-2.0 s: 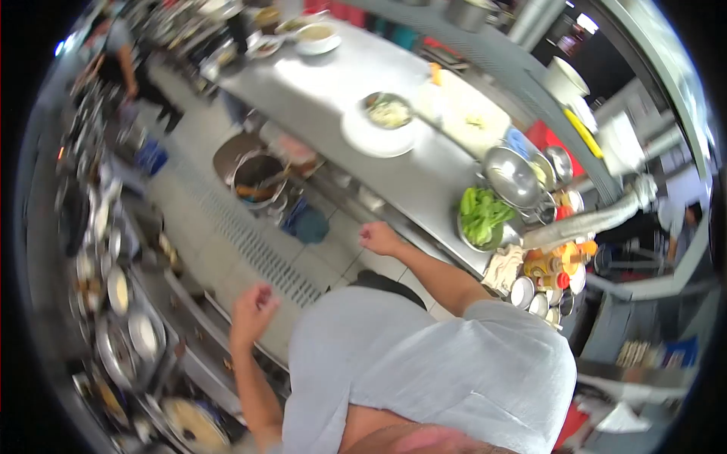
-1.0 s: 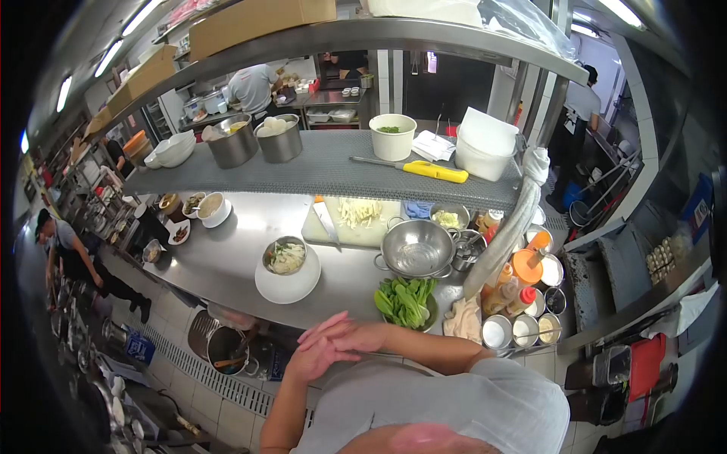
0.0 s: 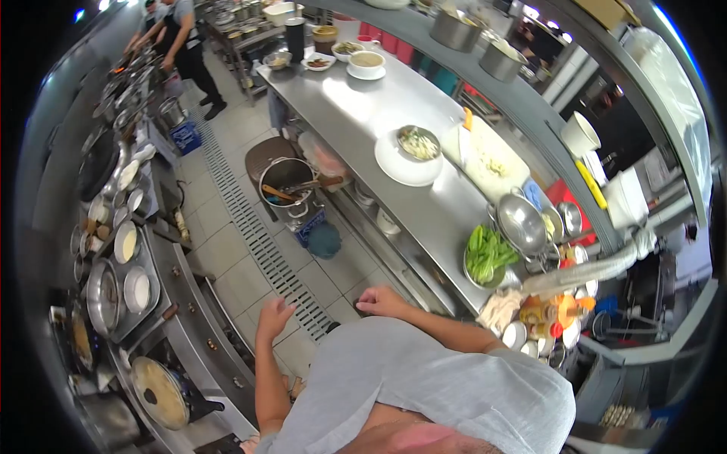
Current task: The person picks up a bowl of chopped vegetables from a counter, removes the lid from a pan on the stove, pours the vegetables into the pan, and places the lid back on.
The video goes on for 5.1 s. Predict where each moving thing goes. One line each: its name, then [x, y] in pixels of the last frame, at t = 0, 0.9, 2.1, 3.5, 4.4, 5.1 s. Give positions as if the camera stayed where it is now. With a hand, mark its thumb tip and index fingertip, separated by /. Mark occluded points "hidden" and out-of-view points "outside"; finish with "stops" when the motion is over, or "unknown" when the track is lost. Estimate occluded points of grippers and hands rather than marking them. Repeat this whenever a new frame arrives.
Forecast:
left hand: [293, 310]/[284, 303] [317, 322]/[316, 328] [348, 342]/[348, 344] [343, 353]/[341, 353] [343, 351]/[347, 357] [342, 345]/[345, 352]
right hand: [359, 305]/[363, 302] [382, 226]/[383, 217] [382, 225]/[382, 217] [378, 224]/[379, 215] stops

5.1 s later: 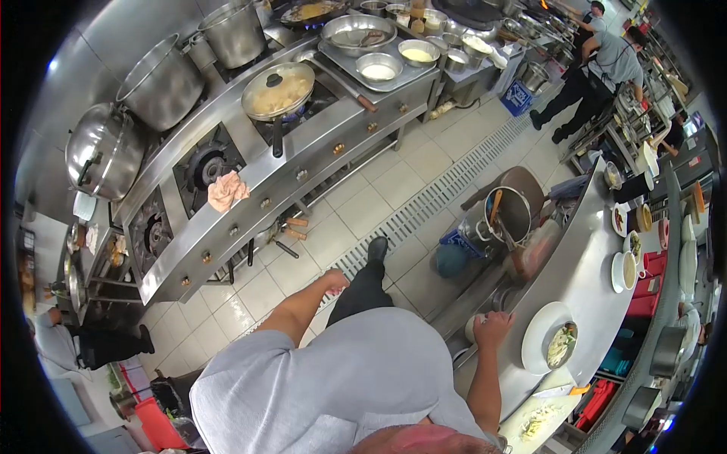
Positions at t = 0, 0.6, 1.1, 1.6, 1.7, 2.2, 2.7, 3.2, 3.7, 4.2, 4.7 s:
left hand: [349, 286]/[341, 289] [345, 295]/[337, 298] [344, 290]/[341, 293] [350, 287]/[344, 289] [351, 287]/[344, 289] [348, 291]/[345, 291] [364, 280]/[363, 281] [387, 291]/[384, 289] [378, 285]/[374, 285] [384, 293]/[380, 290] [381, 292]/[377, 290]

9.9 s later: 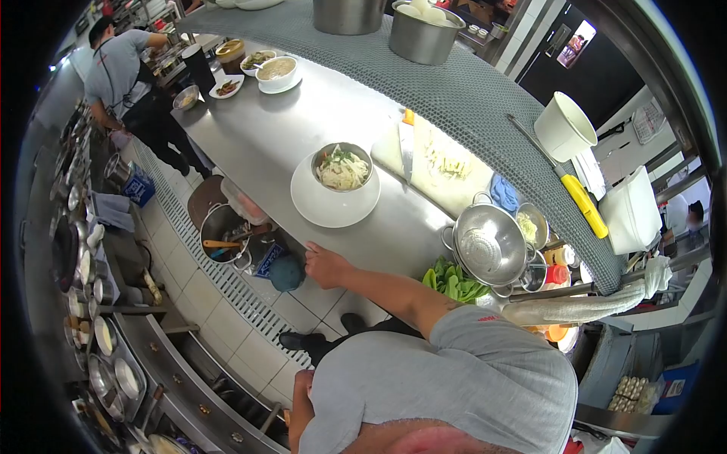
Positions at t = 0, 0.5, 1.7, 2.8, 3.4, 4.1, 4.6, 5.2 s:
left hand: [318, 376]/[316, 373] [316, 376]/[316, 373] [299, 349]/[300, 348] outside [257, 221]/[252, 190] [276, 229]/[271, 209] [276, 228]/[259, 191] [322, 268]/[319, 270]
right hand: [320, 275]/[320, 271] [319, 274]/[320, 271] [321, 276]/[320, 272] [312, 275]/[313, 272] [367, 245]/[376, 257] [367, 242]/[376, 253] [369, 244]/[378, 254] [372, 248]/[380, 256]

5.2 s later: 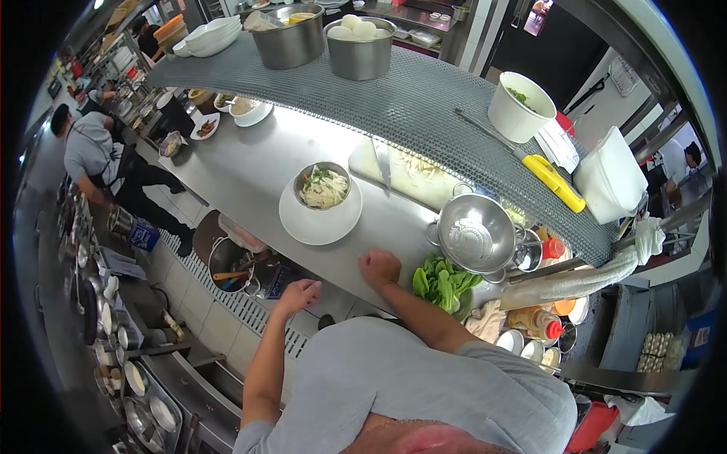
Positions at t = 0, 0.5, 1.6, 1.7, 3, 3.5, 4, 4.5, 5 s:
left hand: [318, 284]/[317, 286] [326, 287]/[346, 288] [204, 320]/[229, 305] [204, 329]/[231, 320] [298, 317]/[317, 289] [269, 324]/[323, 284] [213, 370]/[268, 340] [191, 371]/[250, 380] [211, 389]/[267, 378]
right hand: [362, 257]/[372, 263] [311, 270]/[320, 272] [192, 323]/[172, 332] [174, 308]/[150, 330] [284, 286]/[284, 275] stops

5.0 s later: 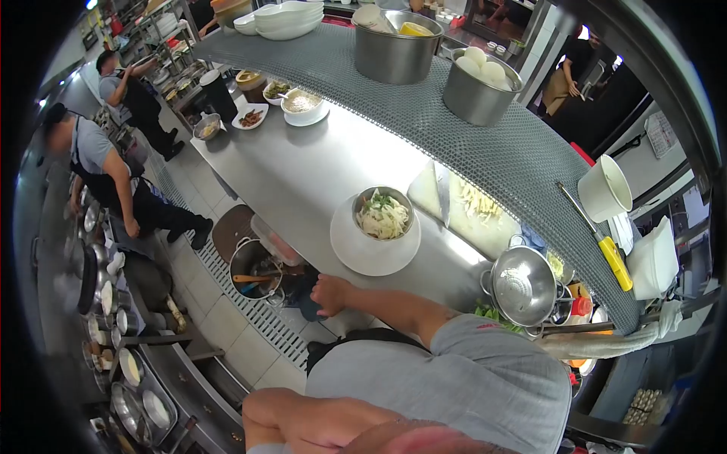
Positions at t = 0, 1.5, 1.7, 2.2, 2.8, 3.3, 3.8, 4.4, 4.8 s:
left hand: outside [410, 397]/[429, 371] [409, 387]/[424, 375] [418, 381]/[412, 385] [407, 407]/[417, 389] [343, 440]/[357, 421] [391, 420]/[393, 415] outside/[472, 444] outside/[470, 414]

